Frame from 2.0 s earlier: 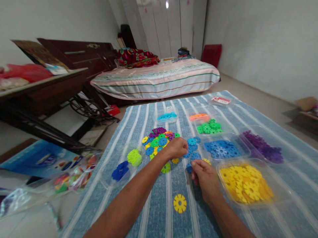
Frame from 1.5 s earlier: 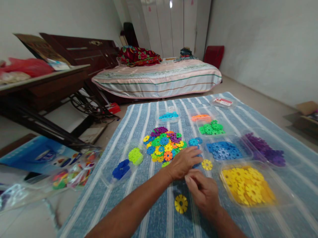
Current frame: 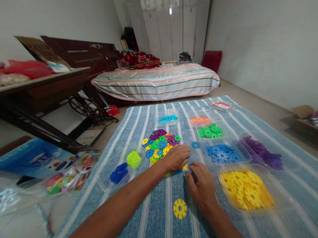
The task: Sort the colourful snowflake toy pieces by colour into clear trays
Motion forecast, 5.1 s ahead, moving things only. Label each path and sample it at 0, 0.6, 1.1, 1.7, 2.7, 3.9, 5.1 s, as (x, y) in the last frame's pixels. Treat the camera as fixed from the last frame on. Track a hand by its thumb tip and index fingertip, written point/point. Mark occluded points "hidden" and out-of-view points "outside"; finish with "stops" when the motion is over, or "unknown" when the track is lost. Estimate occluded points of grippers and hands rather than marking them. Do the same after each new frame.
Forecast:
pile of mixed-colour snowflake pieces: (160, 145) (160, 145) (164, 151) (162, 154) (171, 154) (176, 156) (168, 159)
left hand: (188, 162)/(190, 158) (195, 152)/(197, 151) (171, 162)/(172, 162) (168, 165)/(159, 156) (162, 136)/(153, 137) (171, 142)/(166, 141) (164, 162)/(163, 154)

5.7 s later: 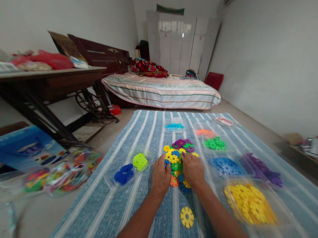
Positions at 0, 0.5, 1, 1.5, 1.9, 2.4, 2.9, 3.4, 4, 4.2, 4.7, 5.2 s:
blue snowflake piece: (167, 163) (167, 164) (166, 164) (166, 164) (166, 164) (166, 164) (166, 165) (166, 164) (218, 163) hidden hidden hidden
turquoise snowflake piece: hidden hidden hidden hidden (207, 167) (188, 155) hidden hidden hidden hidden hidden hidden
purple snowflake piece: (221, 157) (256, 157) hidden hidden hidden hidden hidden hidden hidden hidden hidden hidden
green snowflake piece: hidden hidden hidden hidden hidden hidden hidden hidden (188, 163) (188, 163) (188, 164) (203, 147)
right hand: (184, 157)/(184, 158) (258, 154)/(259, 158) (191, 171)/(191, 168) (193, 172)/(190, 173) (208, 166)/(204, 165) (188, 152)/(188, 152) (176, 137)/(175, 139) (168, 163)/(168, 163) (212, 159)/(212, 158) (190, 171)/(190, 169) (186, 169)/(185, 171) (199, 150)/(201, 150)

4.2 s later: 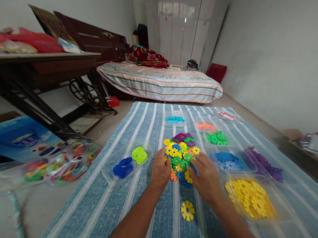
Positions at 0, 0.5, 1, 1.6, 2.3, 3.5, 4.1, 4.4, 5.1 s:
yellow snowflake piece: (189, 177) (189, 177) (189, 177) (189, 177) (189, 177) (242, 196) hidden hidden hidden
yellow snowflake piece: hidden hidden hidden hidden hidden (187, 184) (227, 190) (261, 194) hidden
green snowflake piece: (188, 157) (188, 158) (204, 142) hidden hidden hidden hidden hidden hidden
green snowflake piece: hidden hidden (189, 157) (187, 162) (215, 143) hidden hidden hidden hidden
right hand: (191, 166)/(191, 163) (187, 163)/(185, 166) (200, 145)/(202, 145) (188, 161)/(189, 166) (210, 143)/(211, 141) (231, 189)/(232, 183) (192, 186)/(189, 188) (245, 186)/(247, 185) (189, 209)/(189, 206)

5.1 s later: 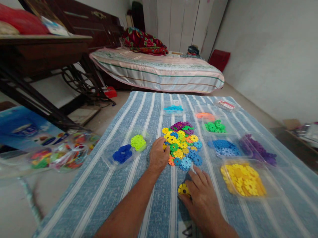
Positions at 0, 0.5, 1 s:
yellow snowflake piece: (184, 191) (256, 183) hidden
right hand: (184, 190)/(184, 188) (238, 176)/(240, 177) (187, 170)/(187, 164)

